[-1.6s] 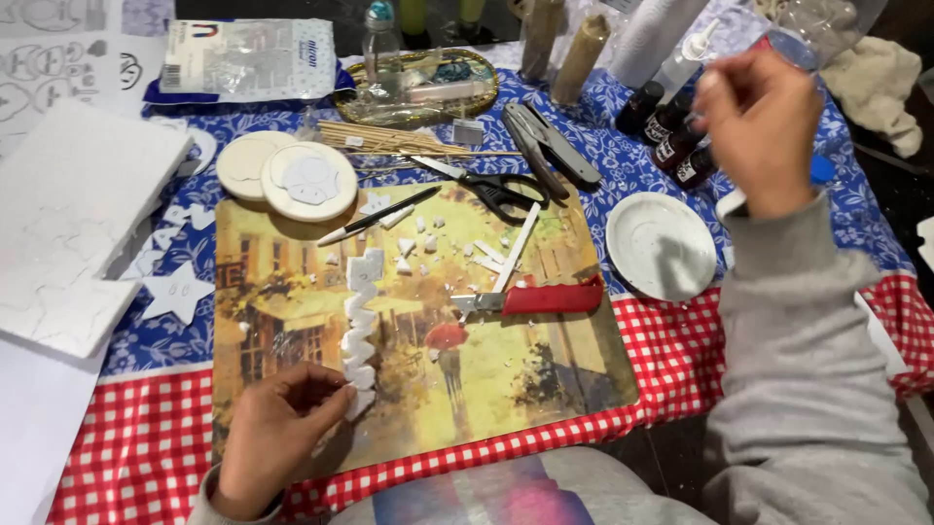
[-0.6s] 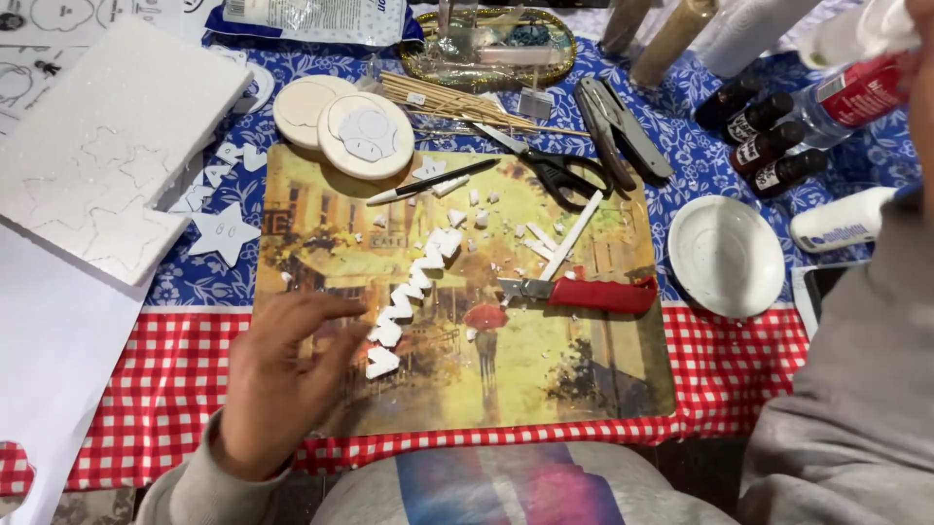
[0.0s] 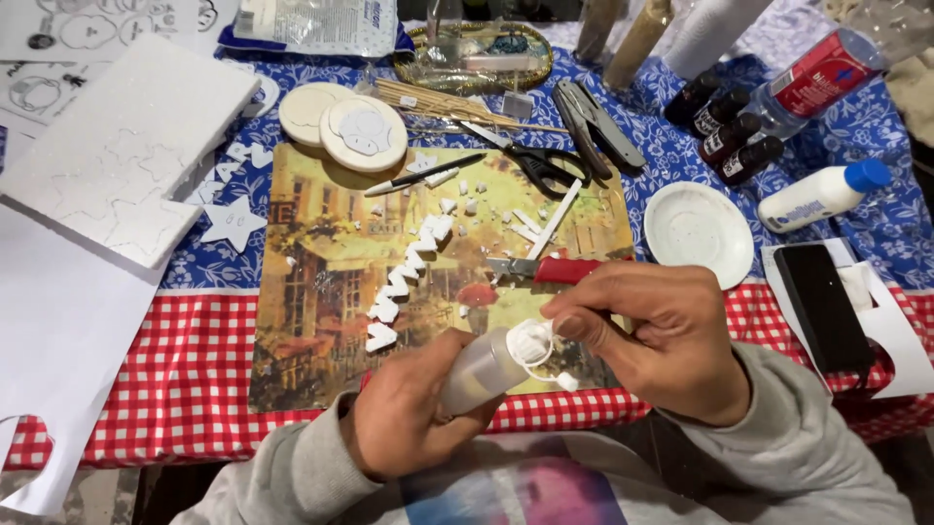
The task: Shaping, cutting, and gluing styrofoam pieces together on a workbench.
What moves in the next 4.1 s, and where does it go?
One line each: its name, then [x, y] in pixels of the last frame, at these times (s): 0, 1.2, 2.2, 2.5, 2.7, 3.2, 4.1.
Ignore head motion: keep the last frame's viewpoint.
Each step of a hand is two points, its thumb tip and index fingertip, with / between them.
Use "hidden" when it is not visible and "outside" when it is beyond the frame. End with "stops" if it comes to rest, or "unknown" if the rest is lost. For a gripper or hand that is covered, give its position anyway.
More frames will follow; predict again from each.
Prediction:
clear glue bottle with white nozzle: [486, 369] [454, 371] [444, 336] [448, 347] [449, 333] [442, 338] [449, 354]
left hand: [485, 409]/[481, 348] [442, 381]/[454, 337] [421, 361]/[428, 305] [435, 372]/[438, 312] [428, 362]/[433, 307] [427, 368]/[429, 309] [437, 383]/[441, 322]
right hand: [558, 322]/[556, 308] [534, 402]/[549, 389] [537, 332]/[529, 304] [533, 340]/[526, 317] [530, 326]/[541, 304] [535, 325]/[537, 313] [547, 349]/[532, 347]

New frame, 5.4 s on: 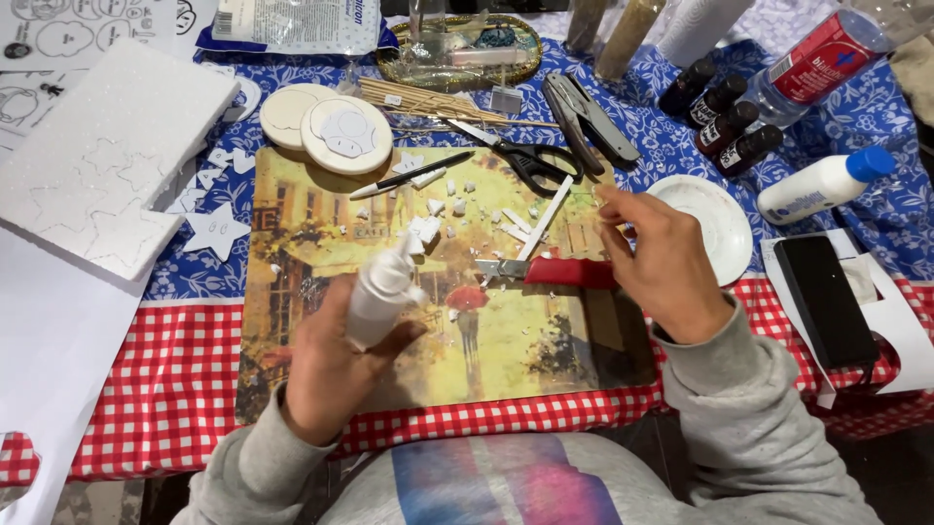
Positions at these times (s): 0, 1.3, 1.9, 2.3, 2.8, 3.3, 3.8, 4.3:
clear glue bottle with white nozzle: [378, 299] [575, 276] [674, 275] [676, 255] [680, 283] [666, 273] [670, 274] [649, 287]
small styrofoam letter piece: hidden [367, 309] [451, 328] [487, 345] [492, 352] stops
left hand: [424, 334]/[394, 286] [365, 322]/[355, 299] [433, 320]/[445, 299] [473, 334]/[483, 321] [484, 356]/[483, 333] [486, 357]/[484, 332] [482, 355]/[472, 332] [484, 360]/[475, 335]
right hand: [598, 224]/[599, 191] [572, 297]/[569, 255] [679, 321]/[707, 243] [796, 252]/[648, 236] outside/[663, 325] [916, 186]/[613, 307] [892, 177]/[627, 309] [861, 174]/[596, 308]

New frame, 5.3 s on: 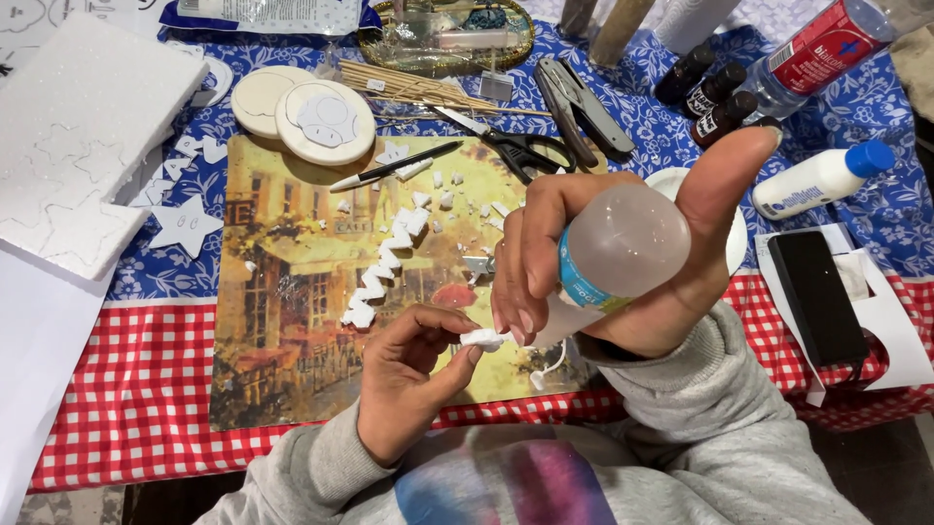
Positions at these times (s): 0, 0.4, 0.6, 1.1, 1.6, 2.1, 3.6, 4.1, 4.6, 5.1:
clear glue bottle with white nozzle: [601, 265] [596, 261] [598, 261] [597, 255] [636, 268] [659, 293] [669, 266] [699, 319] [683, 311] [684, 316]
left hand: [473, 353]/[464, 327] [474, 348]/[465, 322] [473, 348]/[466, 321] [475, 346]/[466, 320] [473, 346]/[465, 320] [474, 349]/[465, 324] [469, 357]/[462, 331] [468, 362]/[458, 346] stops
right hand: [802, 152]/[554, 296] [788, 148]/[552, 291] [788, 143]/[554, 286] [791, 139]/[553, 283] [824, 158]/[584, 295] [858, 182]/[618, 324] [874, 156]/[639, 296] [836, 280]/[646, 343] [778, 292]/[639, 334] [779, 267]/[641, 333]

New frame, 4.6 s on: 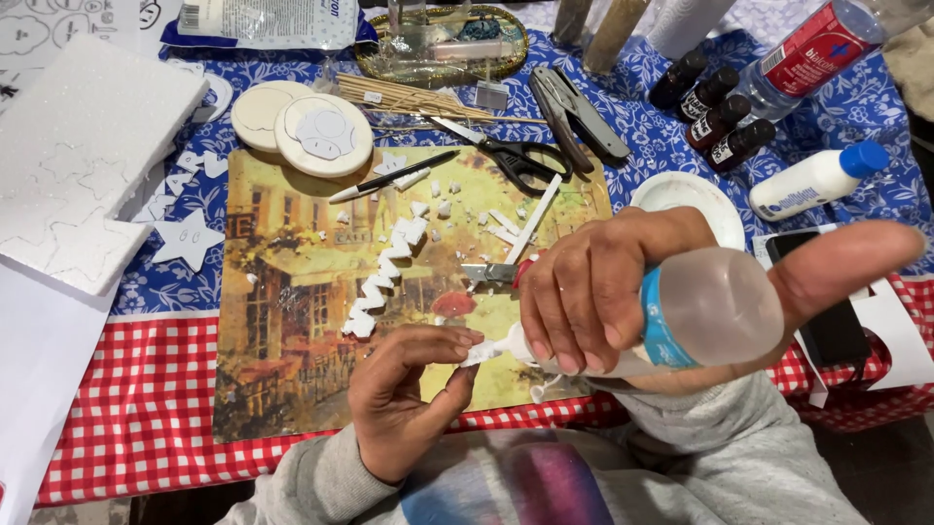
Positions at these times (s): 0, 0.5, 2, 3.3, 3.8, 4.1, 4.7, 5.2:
clear glue bottle with white nozzle: [671, 318] [673, 322] [673, 318] [703, 228] [800, 239] [788, 124] [909, 164] [659, 95]
small styrofoam letter piece: [479, 353] [476, 354] [477, 352] [465, 349] [388, 332] stops
left hand: [468, 373]/[458, 357] [468, 373]/[458, 355] [465, 371]/[457, 355] [452, 371]/[440, 352] [384, 351]/[364, 340] [388, 351]/[369, 336] [380, 352]/[360, 337] [382, 353]/[361, 334]
right hand: [761, 299]/[630, 341] [761, 275]/[632, 340] [721, 285]/[620, 339] [873, 202]/[641, 196] [808, 155]/[740, 199] [850, 121]/[776, 114] [879, 137]/[821, 103] [624, 117]/[651, 104]

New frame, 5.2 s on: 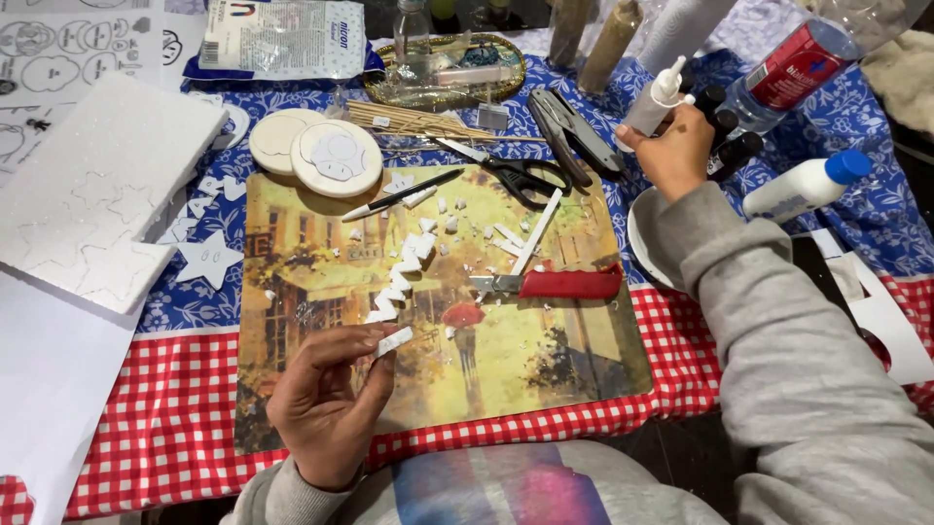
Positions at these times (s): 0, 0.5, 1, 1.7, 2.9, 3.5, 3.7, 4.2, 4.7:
long zigzag styrofoam lettering: [401, 276] [401, 276] [364, 297] [446, 323] [416, 336] [416, 337] [414, 336] [415, 340] [420, 344]
small styrofoam letter piece: [394, 341] [352, 345] [337, 340] [378, 333] [381, 344] [373, 346] [384, 347] stops
left hand: [388, 360]/[368, 342] [346, 362]/[326, 345] [331, 366]/[307, 350] [377, 379]/[383, 348] [389, 360]/[375, 333] [379, 362]/[364, 337] [392, 365]/[376, 340] [391, 360]/[375, 335] [397, 363]/[383, 338]
right hand: [619, 130]/[645, 116] [605, 169]/[638, 170] [408, 283]/[376, 268] [486, 338]/[474, 310] [446, 351]/[431, 323] [445, 352]/[428, 320] [444, 350]/[427, 321] [448, 354]/[432, 327] [459, 351]/[436, 331]

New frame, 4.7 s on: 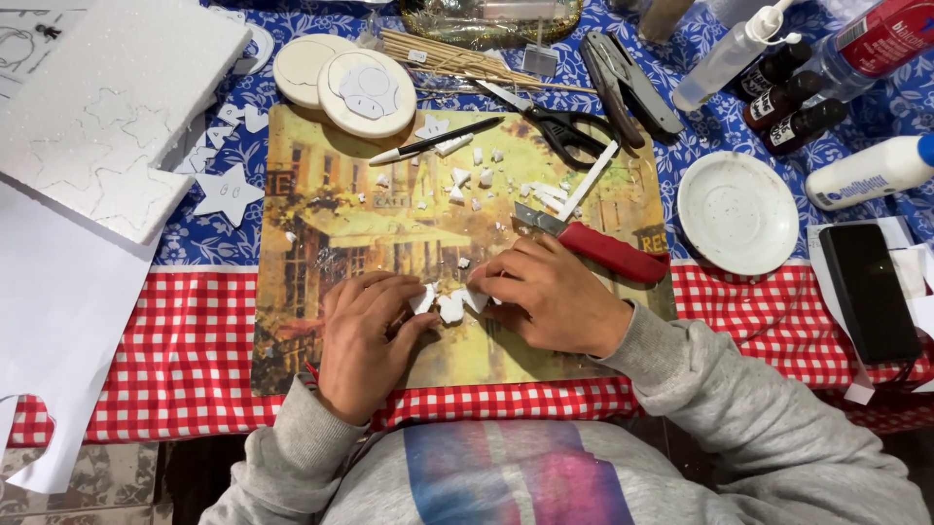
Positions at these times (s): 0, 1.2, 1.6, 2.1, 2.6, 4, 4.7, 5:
left hand: [432, 318]/[418, 290] [437, 325]/[427, 295] [438, 330]/[424, 299] [439, 330]/[425, 301] [443, 331]/[426, 299] [442, 329]/[430, 296] [444, 334]/[427, 288] [445, 337]/[425, 292]
right hand: [497, 311]/[475, 288] [473, 264]/[483, 260] [479, 291]/[464, 278] [467, 324]/[463, 294] [466, 321]/[461, 291] [476, 312]/[460, 292] [470, 321]/[453, 279] [477, 313]/[465, 301]

